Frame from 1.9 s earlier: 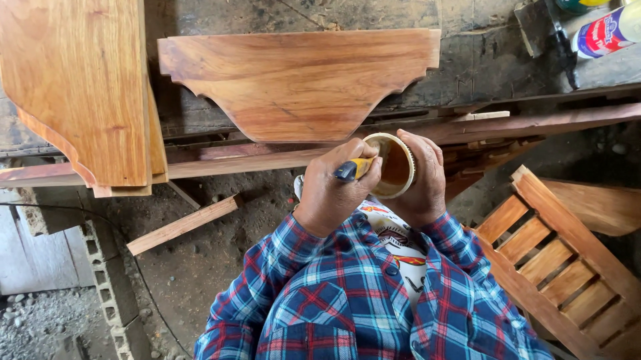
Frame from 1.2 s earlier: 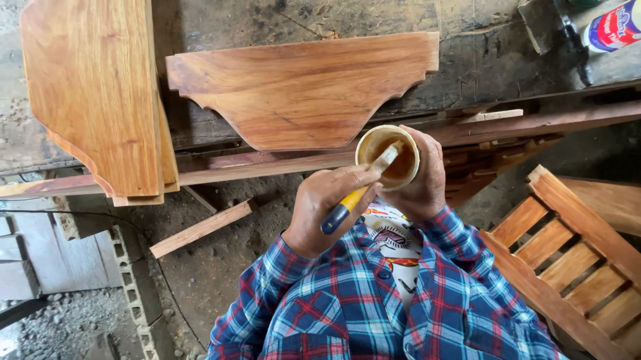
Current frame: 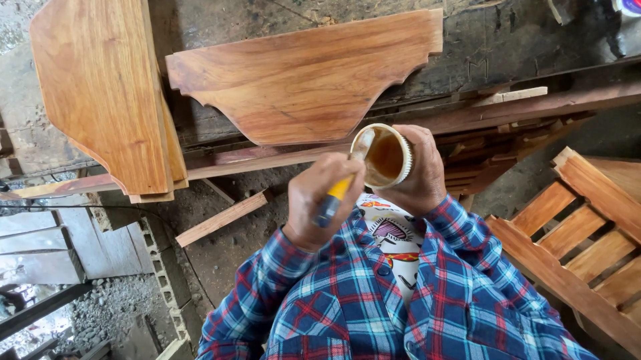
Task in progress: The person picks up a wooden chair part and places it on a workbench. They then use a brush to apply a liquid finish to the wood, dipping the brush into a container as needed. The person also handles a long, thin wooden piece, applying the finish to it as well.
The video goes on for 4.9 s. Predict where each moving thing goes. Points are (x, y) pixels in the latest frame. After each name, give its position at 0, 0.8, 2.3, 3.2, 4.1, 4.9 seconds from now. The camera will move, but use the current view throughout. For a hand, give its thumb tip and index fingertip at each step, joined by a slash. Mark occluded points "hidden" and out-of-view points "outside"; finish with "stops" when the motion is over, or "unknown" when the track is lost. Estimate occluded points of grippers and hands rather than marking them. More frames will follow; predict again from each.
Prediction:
paintbrush with yellow and blue handle: (347, 176) (349, 171) (386, 175) (370, 107) (284, 145) (256, 133)
white plastic cup of finish: (382, 156) (393, 162) (417, 138) (485, 58) outside outside
left hand: (365, 174)/(366, 172) (366, 165)/(358, 159) (401, 183)/(402, 171) (351, 109)/(354, 103) (274, 147)/(272, 145) (260, 126)/(257, 127)
right hand: (378, 179)/(397, 130) (370, 188)/(408, 133) (398, 162)/(434, 115) (445, 80)/(507, 41) outside (456, 51)/(461, 33)

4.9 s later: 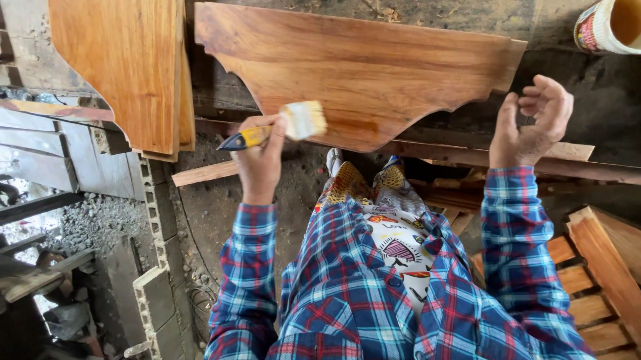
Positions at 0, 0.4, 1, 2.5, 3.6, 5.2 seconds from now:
paintbrush with yellow and blue handle: (274, 128) (334, 134) (362, 128) (263, 130) (281, 121) (271, 131)
curved wooden chair panel: (355, 72) (353, 76) (355, 77) (336, 74) (345, 79) (358, 77)
left hand: (281, 122)/(278, 120) (346, 128)/(343, 129) (373, 125)/(373, 127) (271, 129)/(270, 126) (290, 119)/(286, 120) (279, 126)/(274, 124)
right hand: (519, 97)/(534, 82) (504, 66)/(513, 48) (505, 61)/(514, 52) (506, 68)/(514, 51) (515, 67)/(530, 42) (515, 66)/(538, 39)

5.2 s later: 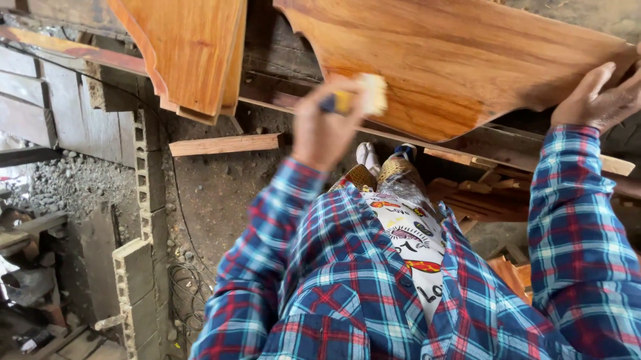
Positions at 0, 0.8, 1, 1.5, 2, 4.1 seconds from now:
paintbrush with yellow and blue handle: (355, 99) (409, 76) (316, 53) (422, 84) (350, 60) (458, 154)
curved wooden chair panel: (441, 56) (430, 54) (429, 52) (430, 56) (436, 56) (448, 68)
left hand: (364, 95)/(361, 91) (416, 74)/(416, 73) (331, 48)/(334, 48) (432, 83)/(428, 83) (366, 52)/(367, 51) (468, 159)/(473, 142)
right hand: (611, 69)/outside (613, 70)/(637, 49) (614, 67)/(637, 47) (618, 68)/(631, 50) (615, 68)/(637, 47) (619, 69)/outside

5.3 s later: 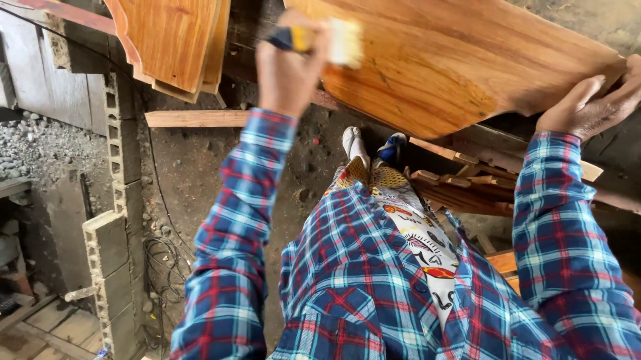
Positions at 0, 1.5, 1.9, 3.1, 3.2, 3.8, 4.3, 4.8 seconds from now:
paintbrush with yellow and blue handle: (314, 40) (362, 91) outside outside (375, 39) (324, 11) (534, 116) (353, 46)
curved wooden chair panel: (436, 54) (436, 56) (436, 58) (434, 54) (434, 54) (438, 46) (443, 51) (452, 55)
left hand: (327, 32)/(326, 36) (374, 89)/(366, 91) outside outside (379, 47)/(386, 42) (334, 5)/(338, 4) (546, 117)/(546, 117) (363, 36)/(368, 33)
right hand: (604, 83)/(635, 58) (611, 93)/(586, 108) (597, 84)/(579, 86) unknown

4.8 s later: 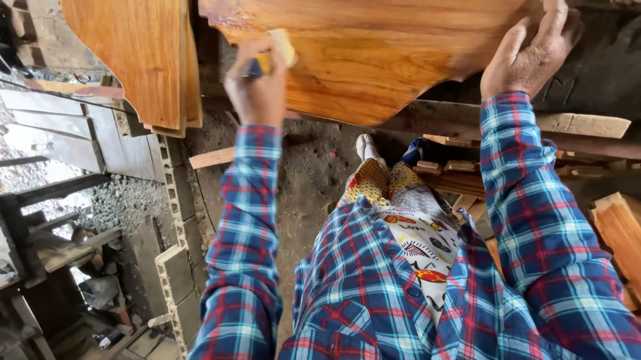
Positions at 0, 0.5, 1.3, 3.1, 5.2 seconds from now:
paintbrush with yellow and blue handle: (268, 58) (306, 78) (360, 129) (359, 42) outside
left hand: (276, 48)/(276, 44) (312, 70)/(314, 66) (371, 138)/(373, 117) (363, 47)/(360, 36) outside
right hand: (532, 24)/outside (533, 21)/outside (547, 23)/(540, 26) (550, 34)/(550, 35) unknown

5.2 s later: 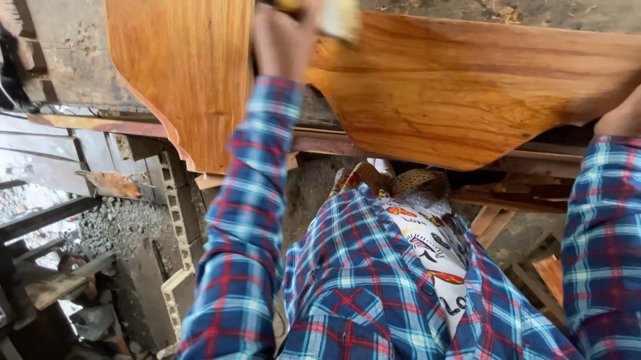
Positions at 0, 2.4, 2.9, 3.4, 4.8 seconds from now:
paintbrush with yellow and blue handle: (317, 10) (434, 107) (367, 94) (443, 184) (396, 90)
curved wooden chair panel: hidden hidden hidden (486, 79) (501, 92)
left hand: outside/(310, 1) (443, 119)/(449, 98) (375, 86)/(376, 88) (457, 188)/(462, 182) (409, 77)/(405, 77)

